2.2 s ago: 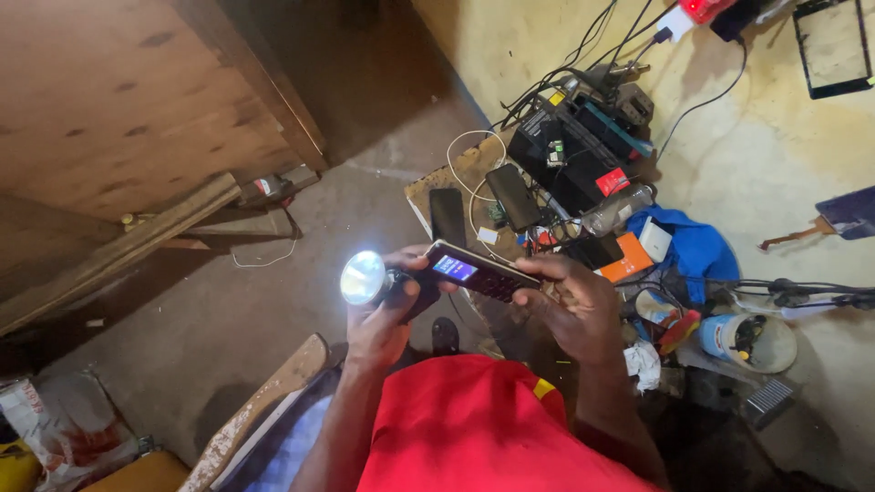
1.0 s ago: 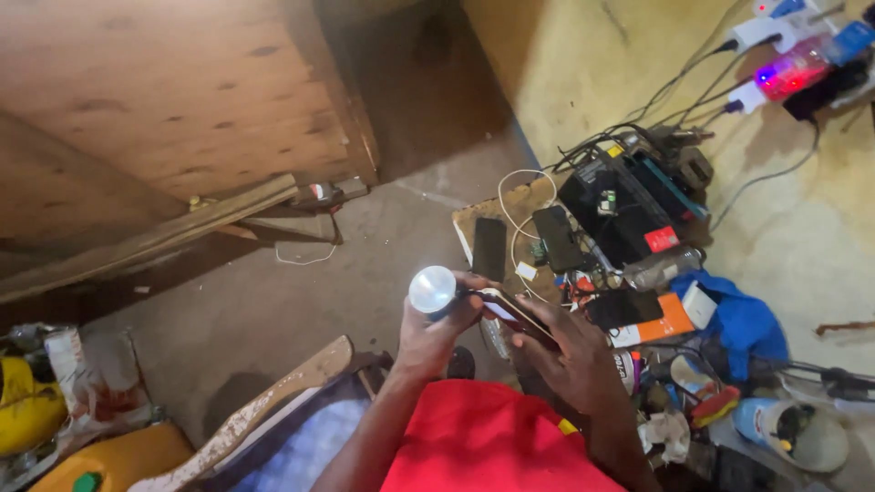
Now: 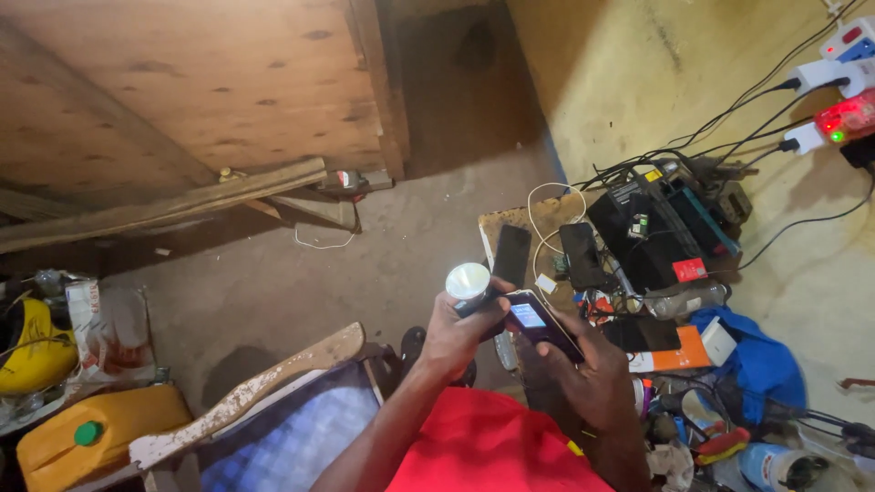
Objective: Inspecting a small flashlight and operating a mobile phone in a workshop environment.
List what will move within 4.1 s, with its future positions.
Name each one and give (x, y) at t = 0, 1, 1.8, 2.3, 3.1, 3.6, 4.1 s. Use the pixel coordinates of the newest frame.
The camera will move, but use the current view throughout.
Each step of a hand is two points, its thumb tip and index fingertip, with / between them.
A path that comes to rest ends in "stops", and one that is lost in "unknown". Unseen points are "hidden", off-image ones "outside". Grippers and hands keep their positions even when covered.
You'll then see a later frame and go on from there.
small flashlight: (470, 287) (506, 305) (491, 253) (521, 348) (534, 347) (535, 311) (536, 315)
black keypad phone with lit screen: (541, 328) (553, 313) (529, 273) (544, 378) (560, 392) stops
black charging cable: hidden hidden (608, 331) (712, 416) (689, 431) (678, 410) (683, 389)
left hand: (511, 303)/(510, 292) (537, 335)/(548, 314) (502, 280)/(508, 267) (541, 370)/(540, 364) (541, 373)/(537, 369) (529, 315)/(524, 310) (537, 332)/(528, 321)
right hand: (544, 350)/(552, 310) (557, 343)/(568, 309) (606, 335)/(612, 336) (707, 416)/(723, 424) (680, 431)/(692, 434) (670, 410)/(686, 412) (676, 389)/(692, 389)

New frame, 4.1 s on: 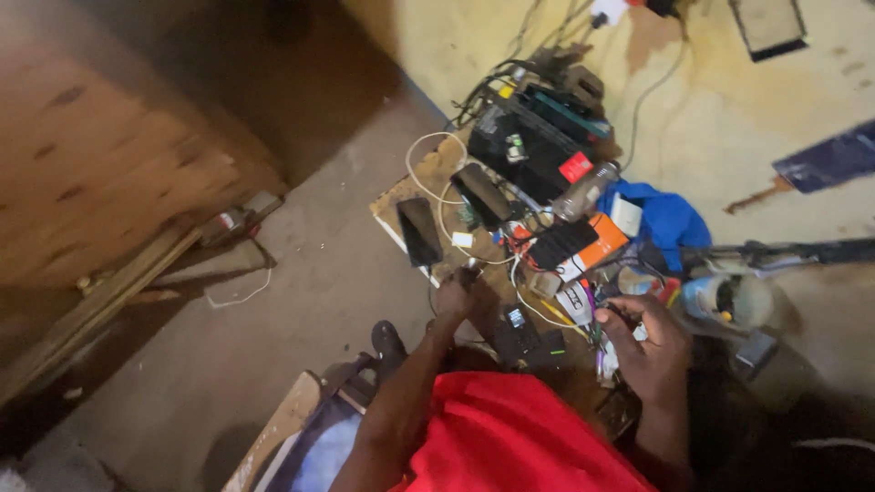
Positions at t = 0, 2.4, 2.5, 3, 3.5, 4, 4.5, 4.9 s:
dark blue keypad phone with white key lettering: hidden outside outside (349, 336) (414, 204) (443, 207) (435, 208) (421, 195)
black charging cable: (606, 303) (543, 201) (548, 202) (472, 255) (473, 258) (433, 257) (423, 258) (420, 260)
left hand: (477, 285)/(466, 278) outside outside (341, 276)/(367, 269) (399, 164)/(439, 172) (434, 169)/(477, 186) (421, 164)/(460, 173) (403, 153)/(439, 162)
right hand: (599, 307)/(612, 300) (540, 212)/(555, 218) (538, 214)/(552, 213) (473, 263)/(479, 252) (471, 272)/(484, 274) (432, 277)/(449, 276) (426, 278)/(437, 277) (422, 274)/(437, 281)

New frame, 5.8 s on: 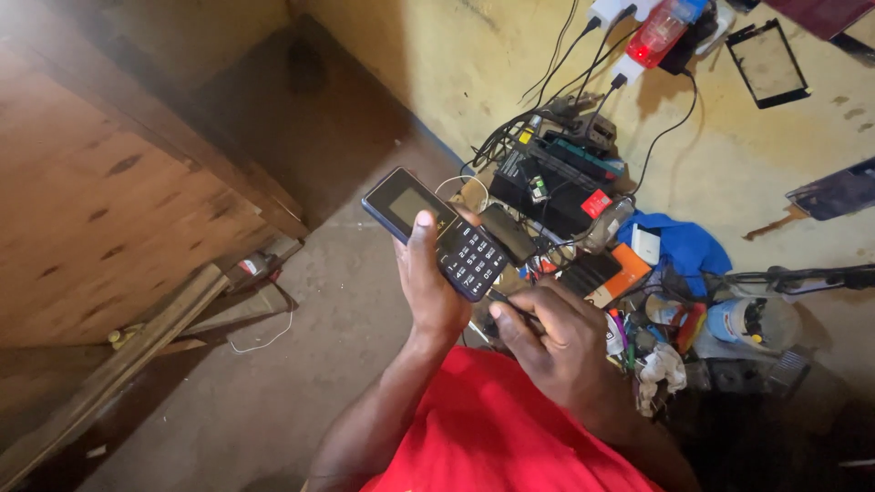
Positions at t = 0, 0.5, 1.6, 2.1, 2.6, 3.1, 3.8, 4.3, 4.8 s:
dark blue keypad phone with white key lettering: (436, 235) (427, 241) (424, 251) (436, 257) (457, 263) stops
black charging cable: (496, 297) (494, 298) (490, 310) (492, 323) (494, 333) (504, 330) stops
left hand: (425, 216)/(442, 208) (411, 228)/(416, 197) (407, 245)/(403, 203) (378, 267)/(419, 194) (402, 264)/(460, 211) (414, 259)/(466, 211) (412, 249)/(478, 209) stops
right hand: (499, 307)/(507, 312) (495, 308)/(504, 314) (491, 325)/(498, 320) (504, 339)/(507, 311) (497, 336)/(505, 326) (499, 329)/(511, 322) (559, 310)/(551, 302) (579, 292)/(574, 288) (614, 270)/(610, 263)

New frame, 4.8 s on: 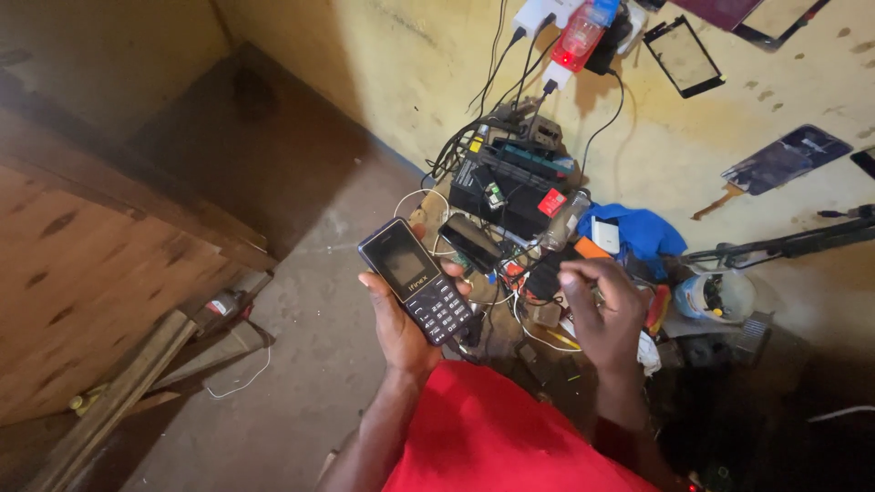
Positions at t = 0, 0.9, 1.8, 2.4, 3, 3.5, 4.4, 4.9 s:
dark blue keypad phone with white key lettering: (416, 280) (422, 287) (432, 288) (457, 283) (443, 285) (439, 282) (416, 279) (414, 276)
black charging cable: (463, 343) (467, 357) (474, 356) (485, 352) (475, 354) (466, 352) (449, 345) (446, 343)
left hand: (360, 278)/(421, 228) (371, 279)/(432, 237) (378, 278)/(447, 246) (408, 264)/(474, 247) (394, 271)/(453, 239) (390, 268)/(448, 235) (365, 270)/(424, 232) (362, 268)/(419, 229)
right hand: (566, 271)/(562, 265) (569, 110)/(581, 77) (584, 187)/(585, 175) (550, 299)/(545, 289) (498, 346)/(494, 338) (476, 351)/(478, 341) (440, 353)/(451, 338) (441, 346)/(452, 336)

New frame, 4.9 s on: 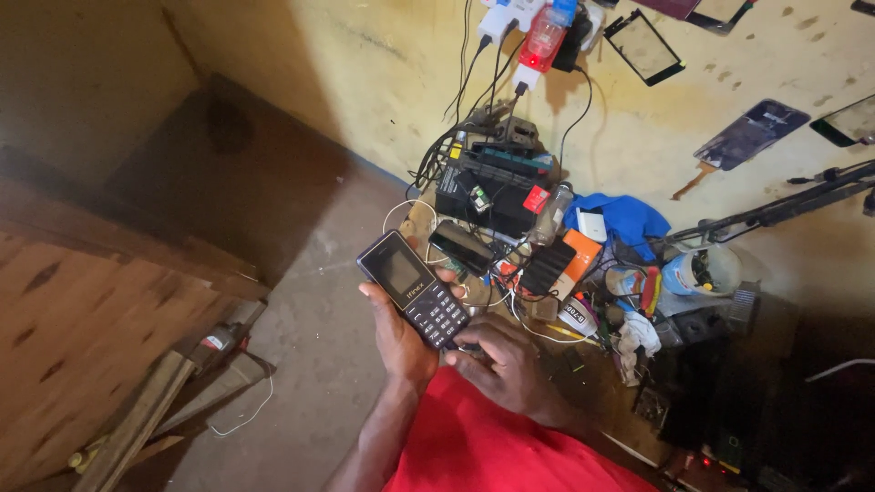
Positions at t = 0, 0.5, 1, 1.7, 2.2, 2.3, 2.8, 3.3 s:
right hand: (449, 356)/(458, 344) (453, 353)/(460, 343) (455, 352)/(464, 342) (466, 348)/(467, 337) (476, 338)/(469, 335) stops

